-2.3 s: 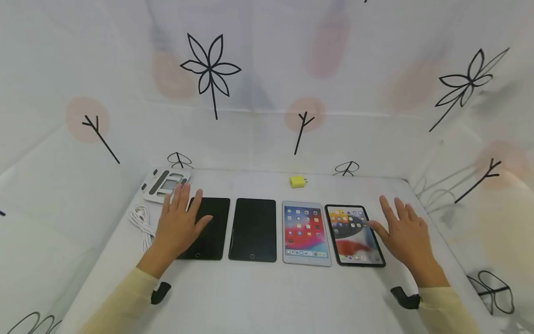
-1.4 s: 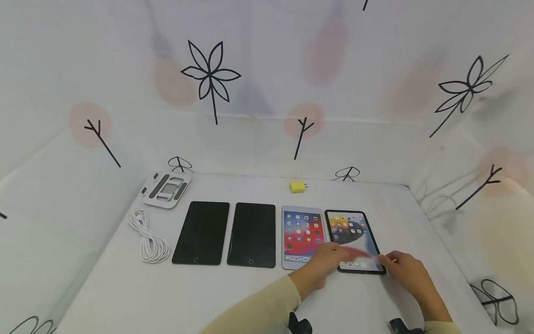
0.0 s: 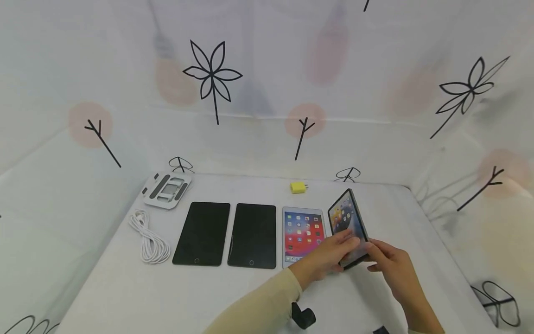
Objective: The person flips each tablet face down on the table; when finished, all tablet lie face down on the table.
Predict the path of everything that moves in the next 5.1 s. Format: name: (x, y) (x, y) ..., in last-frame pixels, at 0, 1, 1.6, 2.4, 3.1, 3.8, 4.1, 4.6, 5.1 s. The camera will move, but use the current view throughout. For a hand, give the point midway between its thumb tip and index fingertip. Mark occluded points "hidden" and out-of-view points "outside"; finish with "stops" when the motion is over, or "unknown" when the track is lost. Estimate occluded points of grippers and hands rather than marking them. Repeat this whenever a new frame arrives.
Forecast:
gray tablet with black bezel and colorful screen: (349, 227) (354, 238) (359, 240) stops
gold tablet with white bezel: (305, 238) (305, 238) (305, 238) (305, 238) (305, 239) (302, 233) (298, 230) (293, 231) (301, 234)
left hand: (364, 237) (353, 243) (351, 252) (311, 227) (302, 235) (310, 233) (309, 227) (299, 226) (293, 232)
right hand: (373, 242) (377, 246) (388, 240) (373, 233) (332, 237) (328, 222) (317, 222) (306, 226) (323, 233)

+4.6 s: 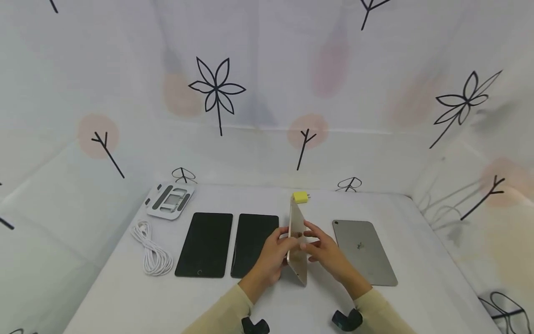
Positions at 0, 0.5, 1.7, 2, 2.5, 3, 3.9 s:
gold tablet with white bezel: (297, 240) (304, 243) (309, 248) stops
left hand: (303, 235) (297, 241) (300, 249) (300, 252) (256, 245) (243, 246) (259, 244)
right hand: (310, 235) (326, 242) (336, 243) (337, 244) (321, 228) (292, 235) (280, 231)

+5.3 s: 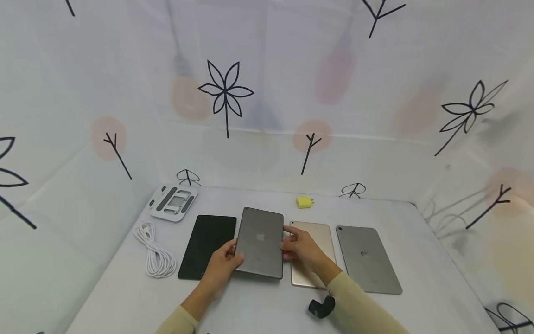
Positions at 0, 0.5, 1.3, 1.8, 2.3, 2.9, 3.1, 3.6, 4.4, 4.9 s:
dark gray tablet with black screen: (209, 247) (209, 247) (209, 247) (209, 247) (209, 247) (210, 246) (210, 246) (210, 236) stops
left hand: (250, 250) (249, 255) (249, 260) (249, 260) (209, 249) (214, 254) (216, 251) (218, 249) (203, 238) (200, 246)
right hand: (288, 238) (290, 238) (291, 239) (292, 242) (269, 239) (238, 242) (239, 242) (225, 241) (221, 243) (240, 239)

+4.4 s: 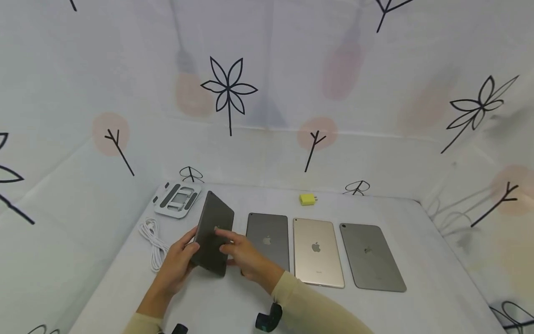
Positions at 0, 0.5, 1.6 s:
left hand: (207, 236) (204, 243) (209, 256)
right hand: (225, 241) (244, 236) (248, 237)

